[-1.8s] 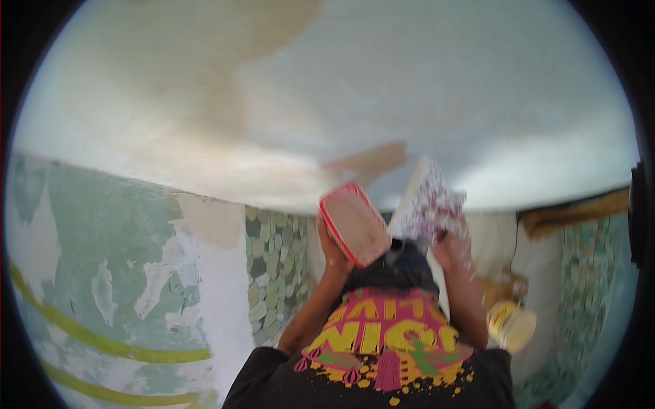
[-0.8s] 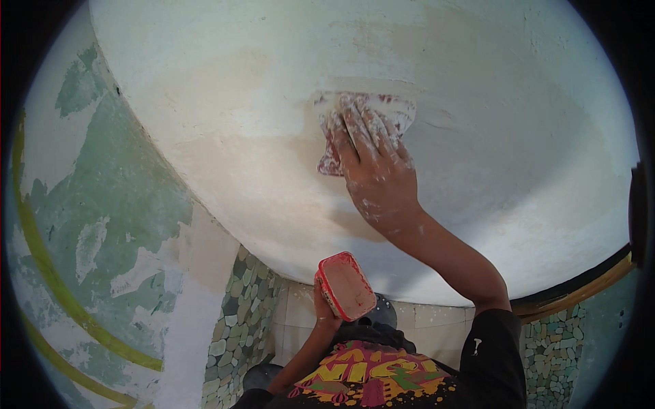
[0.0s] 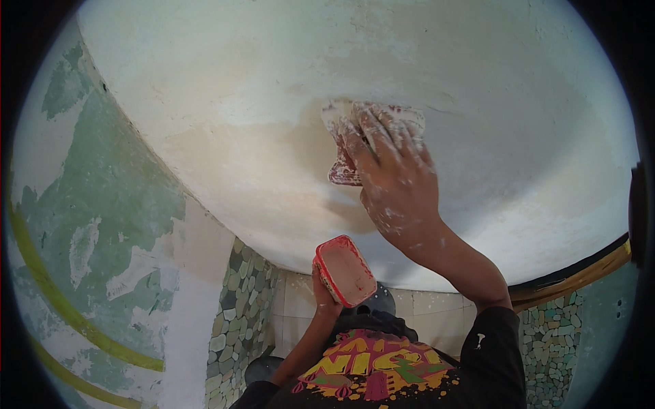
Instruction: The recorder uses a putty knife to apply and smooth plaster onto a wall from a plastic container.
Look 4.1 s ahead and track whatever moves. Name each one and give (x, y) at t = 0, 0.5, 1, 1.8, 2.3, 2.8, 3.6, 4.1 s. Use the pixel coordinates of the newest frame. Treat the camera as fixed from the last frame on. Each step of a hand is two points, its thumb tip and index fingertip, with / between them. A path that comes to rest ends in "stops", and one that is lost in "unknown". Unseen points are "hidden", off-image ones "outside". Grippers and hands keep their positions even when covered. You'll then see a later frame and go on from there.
plaster-covered red putty knife: (370, 135) (369, 117) (368, 126) (390, 156) (393, 161) (404, 146) (404, 143) (385, 164)
right hand: (358, 158)/(352, 125) (358, 150)/(346, 114) (355, 164)/(343, 131) (393, 182)/(377, 147) (404, 186)/(384, 147) (398, 184)/(384, 141) (395, 183)/(387, 139) (384, 196)/(370, 154)

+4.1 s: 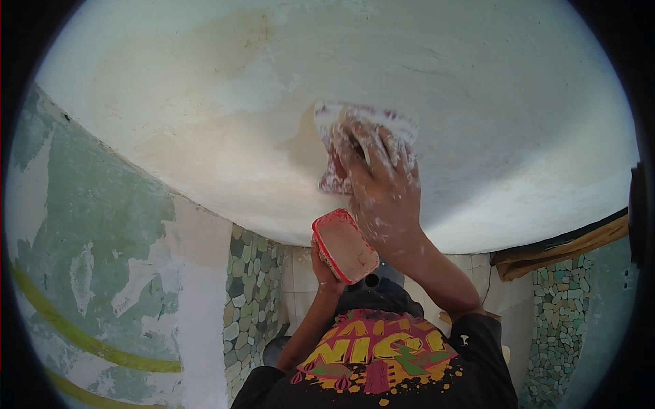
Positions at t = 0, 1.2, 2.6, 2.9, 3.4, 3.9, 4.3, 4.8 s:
red plastic plaster container: (345, 245) (379, 249) (416, 270) (412, 254) (407, 249) (409, 248) (403, 249) (381, 255)
plaster-covered red putty knife: (362, 139) (393, 242) (433, 269) (436, 252) (249, 17) (235, 28) (223, 29) outside
left hand: (311, 242)/(331, 225) (352, 249)/(354, 234) (420, 276)/(426, 259) (417, 276)/(429, 257) (240, 76)/(258, 14) (231, 62)/(249, 6) (225, 62)/(250, 5) (278, 28)/outside
right hand: (366, 176)/(341, 131) (402, 247)/(388, 240) (423, 247)/(400, 251) (426, 240)/(407, 245) (423, 229)/(402, 236) (425, 229)/(403, 235) (417, 229)/(397, 235) (395, 232)/(372, 240)

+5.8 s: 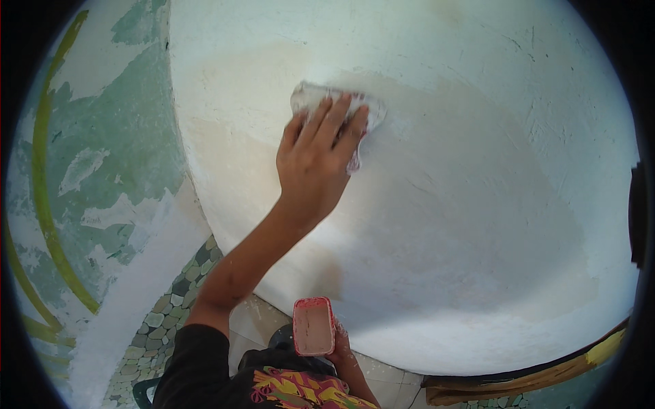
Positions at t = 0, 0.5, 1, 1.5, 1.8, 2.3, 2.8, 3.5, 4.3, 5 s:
plaster-covered red putty knife: (339, 117) (365, 120) (364, 125) (377, 132) (378, 105) (380, 122) (320, 139) (309, 175) (314, 180) (331, 171)
left hand: (346, 137)/(366, 111) (371, 146)/(394, 123) (376, 158)/(393, 133) (381, 156)/(407, 140) (382, 142)/(412, 121) (389, 152)/(415, 133) (335, 157)/(346, 137) (317, 187)/(328, 172) (307, 173)/(309, 166) (338, 192)/(349, 173)
right hand: (335, 315)/(311, 311) (328, 316)/(311, 312) (327, 316)/(309, 312) (329, 316)/(311, 311) (326, 317)/(311, 314) (329, 316)/(310, 312) (323, 314)/(303, 309) (322, 312)/(304, 308) (322, 315)/(303, 311) (332, 309)/(310, 305)

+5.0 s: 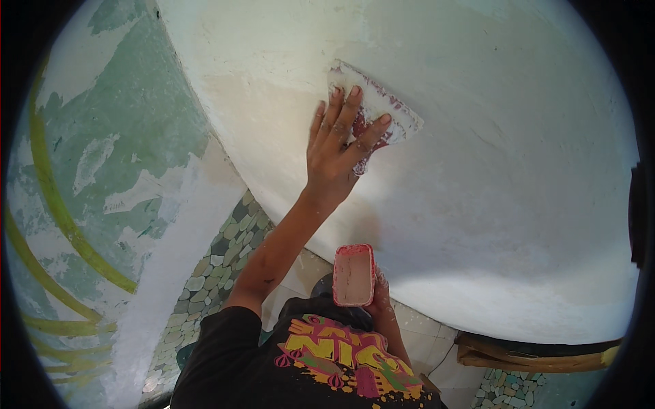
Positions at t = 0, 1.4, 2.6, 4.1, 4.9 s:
plaster-covered red putty knife: (368, 112) (379, 145) (348, 138) (365, 74) (339, 132)
left hand: (378, 138)/(391, 114) (365, 162)/(365, 119) (354, 155)/(365, 123) (375, 103)/(396, 73) (344, 152)/(357, 127)
right hand: (375, 265)/(352, 260) (363, 259)/(346, 254) (369, 264)/(353, 260) (384, 266)/(367, 259) (372, 262)/(356, 257)

